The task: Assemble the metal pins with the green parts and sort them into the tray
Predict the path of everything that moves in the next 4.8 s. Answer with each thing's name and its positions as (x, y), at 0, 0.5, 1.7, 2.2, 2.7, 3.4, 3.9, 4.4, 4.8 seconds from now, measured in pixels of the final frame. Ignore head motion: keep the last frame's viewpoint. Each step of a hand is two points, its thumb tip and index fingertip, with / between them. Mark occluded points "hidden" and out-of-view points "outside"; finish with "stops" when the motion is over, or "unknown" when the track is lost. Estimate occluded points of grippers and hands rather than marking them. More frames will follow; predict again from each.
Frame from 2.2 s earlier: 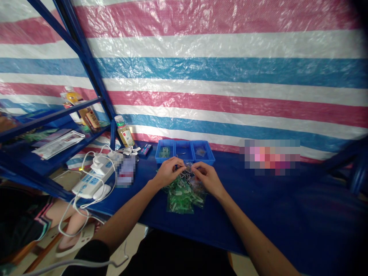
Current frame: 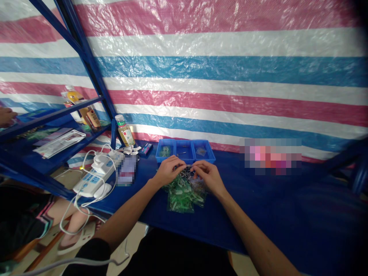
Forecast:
small clear bag of brownish parts: (189, 166) (190, 166) (190, 165) (189, 165) (190, 165) (190, 165) (201, 151) stops
right hand: (194, 167)/(193, 167) (194, 167)/(194, 170) (196, 165)/(194, 165) (194, 167)/(195, 167) (195, 166)/(195, 166) (194, 167)/(195, 166) (205, 160)/(204, 152) (196, 166)/(196, 167) (195, 173)/(195, 173)

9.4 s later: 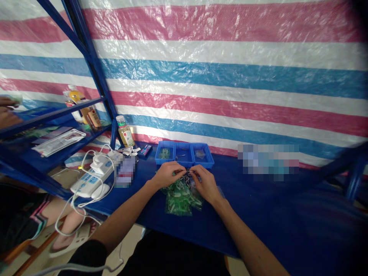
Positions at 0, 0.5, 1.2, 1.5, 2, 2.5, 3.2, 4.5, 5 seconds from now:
small metal pin: (188, 171) (189, 170) (188, 173) (188, 174) (187, 175) (188, 171) (182, 156) hidden hidden
left hand: (186, 173)/(186, 173) (186, 172)/(187, 173) (185, 173)/(183, 173) (186, 174)/(181, 175) (187, 176)/(183, 176) (186, 173)/(186, 173) (181, 161)/(182, 156) (186, 174)/(187, 169) (186, 176)/(188, 174)

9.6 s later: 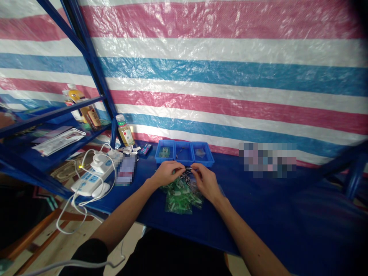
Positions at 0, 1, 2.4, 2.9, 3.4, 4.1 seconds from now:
small metal pin: (188, 169) (189, 169) (188, 170) (179, 158) hidden hidden
small clear bag of brownish parts: hidden hidden hidden hidden (196, 180) (190, 172)
left hand: (185, 171)/(185, 171) (185, 171)/(185, 172) (185, 172)/(185, 171) (179, 161)/(180, 158) (182, 167)/(183, 166) (187, 174)/(187, 172)
right hand: (193, 171)/(190, 168) (194, 169)/(191, 172) (191, 172)/(191, 174) (196, 168)/(196, 170) (194, 184)/(192, 176) (193, 171)/(193, 171)

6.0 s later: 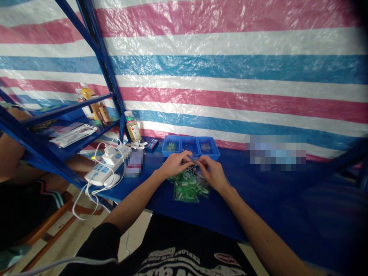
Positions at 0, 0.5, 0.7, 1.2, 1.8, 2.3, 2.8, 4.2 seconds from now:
small clear bag of brownish parts: (194, 160) (196, 157) (196, 158) (195, 161) (205, 150) stops
small clear bag of green parts: hidden hidden hidden hidden hidden (197, 179) (196, 177) (197, 160)
left hand: (193, 165)/(194, 157) (191, 161)/(196, 160) (192, 162)/(196, 162) (193, 164)/(192, 164) (192, 161)/(188, 165) (192, 162)/(188, 165) (192, 162)/(188, 165) (191, 162)/(194, 156)
right hand: (199, 164)/(198, 163) (202, 162)/(197, 160) (200, 162)/(197, 162) (199, 162)/(197, 164) (209, 154)/(207, 149) (200, 162)/(199, 163) (200, 176)/(190, 177) (202, 157)/(204, 158)

